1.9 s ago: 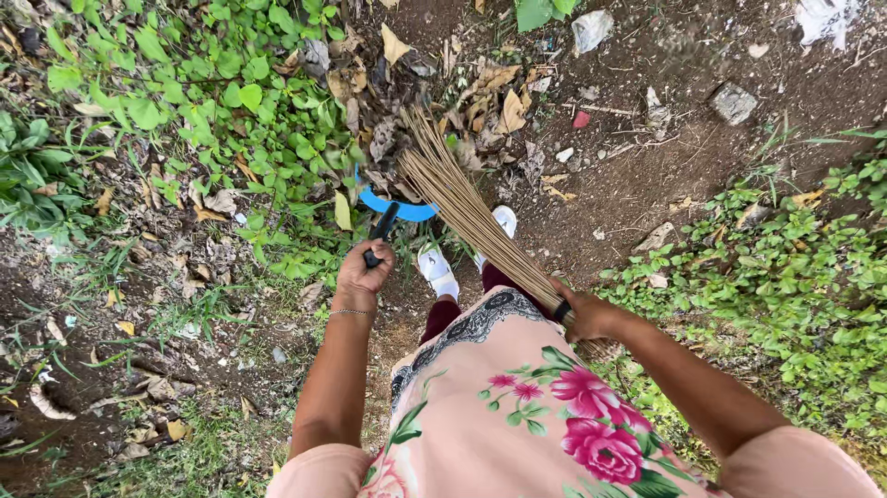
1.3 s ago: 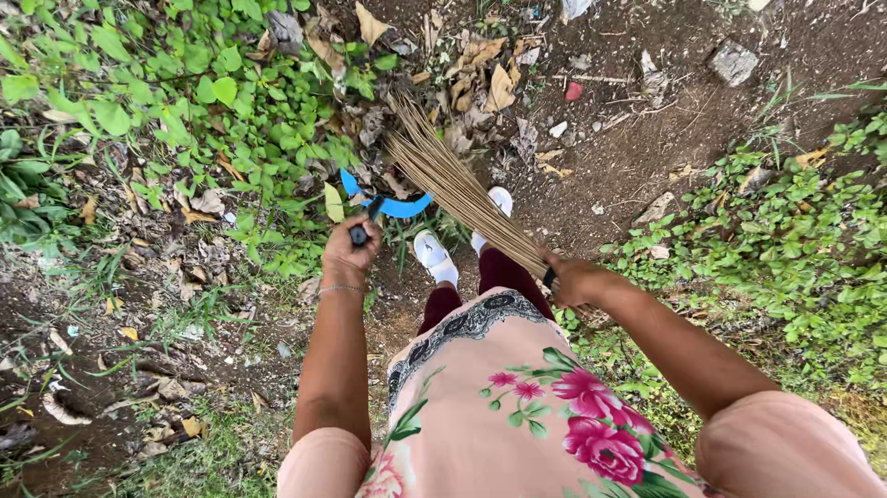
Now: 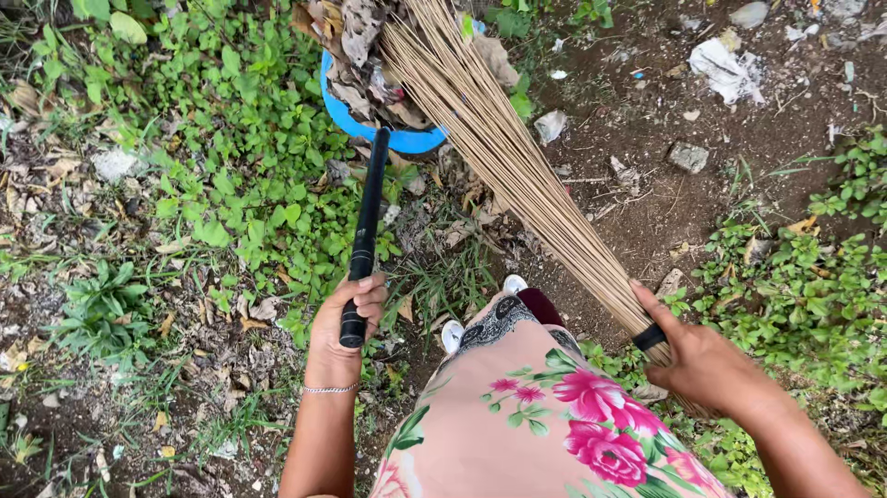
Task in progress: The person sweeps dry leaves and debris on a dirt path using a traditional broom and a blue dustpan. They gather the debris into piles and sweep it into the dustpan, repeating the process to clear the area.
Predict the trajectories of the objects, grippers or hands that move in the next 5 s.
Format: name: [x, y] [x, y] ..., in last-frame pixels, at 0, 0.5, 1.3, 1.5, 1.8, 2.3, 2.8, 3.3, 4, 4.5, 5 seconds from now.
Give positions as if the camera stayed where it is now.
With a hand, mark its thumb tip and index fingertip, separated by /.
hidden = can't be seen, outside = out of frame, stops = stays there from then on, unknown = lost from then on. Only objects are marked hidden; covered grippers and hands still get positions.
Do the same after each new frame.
stick broom: [520, 180] [549, 170] [697, 28] outside outside outside outside outside outside outside outside
blue dustpan with black handle: [384, 122] [426, 105] outside outside outside outside outside outside outside outside outside
pile of dry leaves: [360, 55] [426, 13] outside outside outside outside outside outside outside outside outside
left hand: [365, 289]/[369, 269] [399, 255]/[405, 247] [555, 77]/[553, 80] [569, 27]/[567, 33] outside outside outside outside outside outside outside
right hand: [648, 380]/[643, 291] [667, 350]/[659, 274] [794, 227]/[798, 154] [787, 180]/[793, 111] [806, 99]/[801, 40] outside outside outside outside outside outside

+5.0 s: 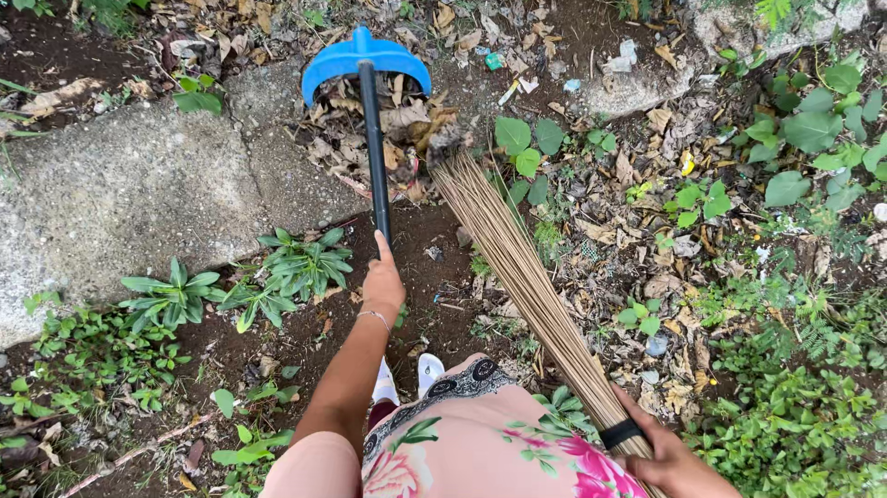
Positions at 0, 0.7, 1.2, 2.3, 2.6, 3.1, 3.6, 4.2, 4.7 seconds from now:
stick broom: [534, 297] [485, 263] [511, 279] [568, 291] [557, 259] [442, 354] [382, 422] [280, 419] [271, 451]
blue dustpan with black handle: [364, 66] [338, 46] [351, 52] [296, 69] [245, 123] [176, 271] [272, 429] [256, 457] [265, 477]
left hand: [391, 283]/[371, 233] [381, 296]/[344, 241] [366, 292]/[338, 238] [372, 322]/[323, 270] [357, 346]/[289, 301] outside/[192, 480] outside outside outside
right hand: [624, 464]/[615, 388] [533, 379]/[537, 330] [567, 414]/[572, 356] outside/[667, 420] [678, 497]/[675, 414] outside/[529, 435] [362, 487]/outside outside/[300, 479] outside/[292, 486]

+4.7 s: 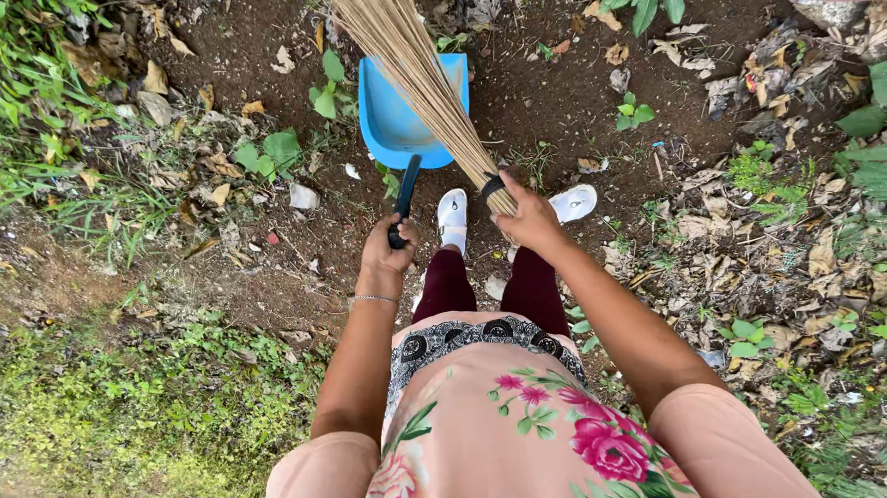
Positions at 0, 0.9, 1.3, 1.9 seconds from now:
stick broom: [437, 104] [381, 50] stops
blue dustpan with black handle: [406, 118] [414, 100] stops
left hand: [396, 213]/[402, 217] [453, 198]/[442, 196] [448, 205]/[415, 211] [693, 32]/[656, 3]
right hand: [496, 219]/[505, 169] [578, 287]/[590, 260] [639, 239]/[651, 209] [821, 224]/[827, 215]

